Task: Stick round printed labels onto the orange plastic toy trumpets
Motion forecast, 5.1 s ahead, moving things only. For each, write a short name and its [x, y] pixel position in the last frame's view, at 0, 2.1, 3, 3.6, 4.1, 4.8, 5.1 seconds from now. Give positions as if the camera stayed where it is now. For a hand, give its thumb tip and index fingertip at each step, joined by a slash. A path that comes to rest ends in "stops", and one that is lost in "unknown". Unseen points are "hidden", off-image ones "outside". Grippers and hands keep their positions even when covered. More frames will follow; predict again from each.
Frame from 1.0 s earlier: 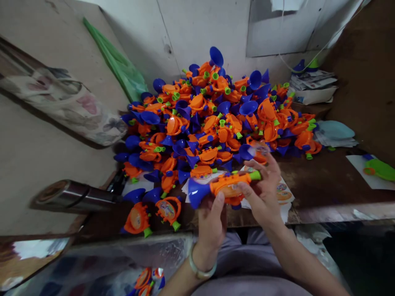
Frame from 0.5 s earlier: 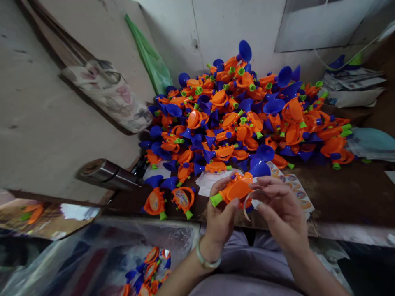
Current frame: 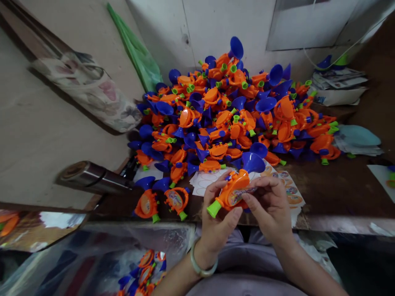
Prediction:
orange toy trumpet with blue bell: [235, 188] hidden [151, 202] stops
sheet of oval printed labels: [284, 186] [260, 185] [241, 196] [231, 193] [225, 186] [236, 185] [255, 178]
oval printed label: [238, 196] hidden [152, 202] stops
oval printed label: hidden hidden hidden hidden [279, 175] [285, 183] [287, 185]
right hand: [243, 194]/[255, 188] [268, 179]/[276, 167] [264, 179]/[265, 170] [249, 192]/[245, 189] [264, 206]/[259, 201] [265, 194]/[261, 196] [258, 235]/[253, 239]

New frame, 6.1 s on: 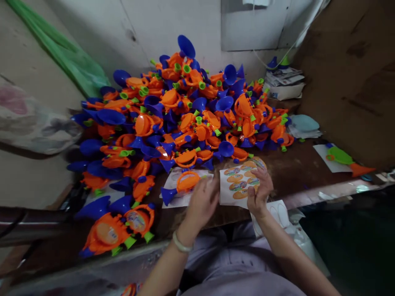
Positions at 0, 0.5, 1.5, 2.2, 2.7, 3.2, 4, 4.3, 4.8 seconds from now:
orange toy trumpet with blue bell: [187, 182] [187, 182] [218, 208] [203, 203] [203, 206] [203, 204] [202, 205] [205, 203] [207, 199]
empty white label backing sheet: [276, 215] [262, 223] [183, 189] stops
oval printed label: [249, 166] [271, 161] [224, 160] [227, 195] [214, 204] [216, 202] [212, 206] stops
oval printed label: [260, 164] [296, 158] [247, 158] [266, 146] [245, 160] [243, 155] [247, 156] [243, 162] [229, 152]
left hand: [217, 195]/[221, 184] [271, 228]/[265, 240] [219, 213]/[217, 201] [208, 219]/[198, 186] [215, 220]/[203, 192] [215, 214]/[205, 191] [210, 214]/[201, 195] [210, 214]/[202, 196] [206, 209]/[202, 184]
right hand: [251, 187]/[262, 175] [294, 188]/[301, 170] [230, 185]/[249, 161] [232, 186]/[265, 157] [218, 198]/[248, 168] [219, 197]/[247, 168] [222, 193]/[251, 171] [222, 194]/[245, 172] [223, 185]/[239, 156]

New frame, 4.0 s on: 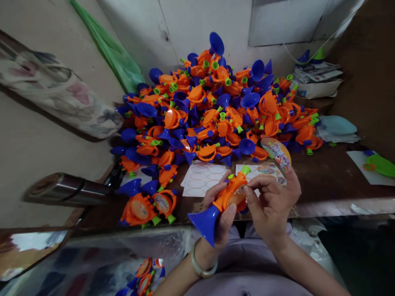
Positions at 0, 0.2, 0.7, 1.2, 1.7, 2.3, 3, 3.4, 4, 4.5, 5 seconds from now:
orange toy trumpet with blue bell: [230, 194] [232, 193] [232, 191] [233, 187] [232, 188] [231, 190] [204, 197] [128, 226] hidden hidden hidden
sheet of oval printed labels: [259, 173] [259, 173] [259, 173] [259, 173] [259, 173] [259, 173] [259, 173] [259, 173] [259, 173] [256, 181] [256, 179]
oval printed label: [276, 153] [272, 159] [254, 149] [233, 193] [235, 193] [233, 195] [207, 197] [125, 225] hidden hidden hidden
left hand: [233, 206]/[225, 187] [232, 206]/[225, 187] [229, 200]/[224, 177] [229, 194]/[223, 174] [232, 204]/[223, 180] [229, 200]/[223, 184] [192, 203]/[183, 186] [97, 224]/[112, 219] unknown
right hand: [246, 187]/[281, 168] [245, 188]/[275, 168] [247, 180]/[265, 153] [240, 219]/[242, 188] [242, 185]/[249, 186] [242, 186]/[245, 189] [238, 183]/[244, 169] [170, 218]/[165, 194] [157, 288]/[145, 283] [264, 183]/[275, 167] [271, 177]/[270, 169]

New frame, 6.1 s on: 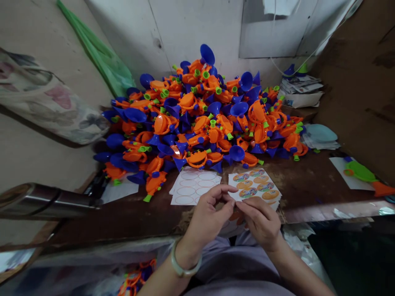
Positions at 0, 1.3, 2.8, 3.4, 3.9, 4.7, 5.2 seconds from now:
orange toy trumpet with blue bell: [156, 183] [156, 183] [156, 183] [155, 182] [207, 202] [206, 202] [204, 201]
sheet of oval printed labels: [233, 217] [229, 221] [197, 192] [185, 188] stops
oval printed label: hidden hidden [216, 219] [211, 209] stops
oval printed label: hidden [239, 175] [231, 206] [237, 197] [244, 190] [243, 161] [239, 160]
left hand: [236, 204]/[237, 193] [228, 190]/[228, 183] [219, 172]/[221, 172] [160, 184]/[159, 172] [193, 201]/[205, 190] [212, 224]/[202, 190] unknown
right hand: [245, 206]/[234, 208] [242, 201]/[241, 186] [233, 218]/[231, 213] [222, 218]/[231, 204] [211, 214]/[218, 190] [219, 200]/[250, 170] [219, 198]/[246, 168]

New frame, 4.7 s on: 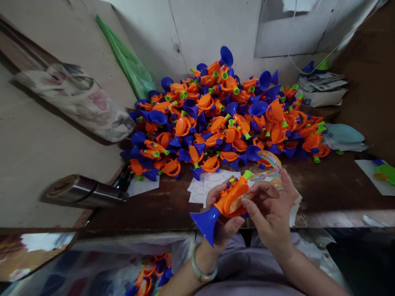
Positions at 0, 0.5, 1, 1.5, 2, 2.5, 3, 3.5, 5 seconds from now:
orange toy trumpet with blue bell: [231, 198] [231, 197] [231, 195] [231, 195] [232, 194] [224, 190] [230, 193] [230, 191] [165, 199]
sheet of oval printed labels: [215, 185] [215, 185] [215, 185] [215, 185] [215, 185] [215, 185] [215, 185] [215, 185] [224, 189]
oval printed label: [270, 160] [264, 158] [269, 159] [266, 156] [263, 156] [242, 194] [238, 202] [237, 200] [164, 198]
right hand: [245, 198]/[278, 168] [244, 196]/[273, 166] [246, 192]/[257, 179] [247, 188]/[247, 189] [250, 180]/[267, 155] [238, 217]/[241, 191] [240, 191]/[246, 191] [240, 191]/[245, 192] [234, 196]/[237, 173]

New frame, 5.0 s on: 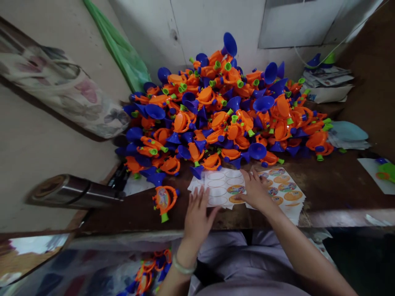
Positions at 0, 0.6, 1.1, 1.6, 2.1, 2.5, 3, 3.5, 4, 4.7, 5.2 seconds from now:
orange toy trumpet with blue bell: [212, 163] [212, 163] [212, 163] [212, 163] [212, 163] [212, 163] [212, 163] [212, 163] [211, 162] [244, 199] [236, 197]
sheet of oval printed labels: [225, 187] [228, 183] [228, 202] [242, 209] [247, 219] [242, 211] [233, 208] [224, 190] [217, 184] stops
oval printed label: [237, 199] [233, 195] [235, 201] [238, 208] [242, 218] [241, 217] [238, 212] [239, 232] [248, 197] [260, 152] [251, 204]
oval printed label: [236, 190] [234, 184] hidden hidden hidden [250, 197] [252, 203] [247, 222] [248, 210] [280, 156] [290, 166]
left hand: [214, 205]/[209, 191] [214, 203]/[217, 193] [224, 191]/[224, 181] [214, 181]/[209, 174] [215, 178]/[212, 171] [219, 183]/[219, 178] [215, 177]/[221, 175] [241, 178]/[238, 179] [208, 178]/[206, 166] [217, 196]/[206, 170] [233, 212]/[222, 183]
right hand: [236, 194]/[238, 171] [237, 186]/[240, 174] [245, 207]/[229, 204] [240, 229]/[236, 232] [250, 210]/[255, 193] [254, 212]/[259, 201] [252, 213]/[254, 213] [253, 234]/[247, 231] [252, 224]/[261, 212] [260, 177]/[286, 156] [261, 191]/[306, 166]

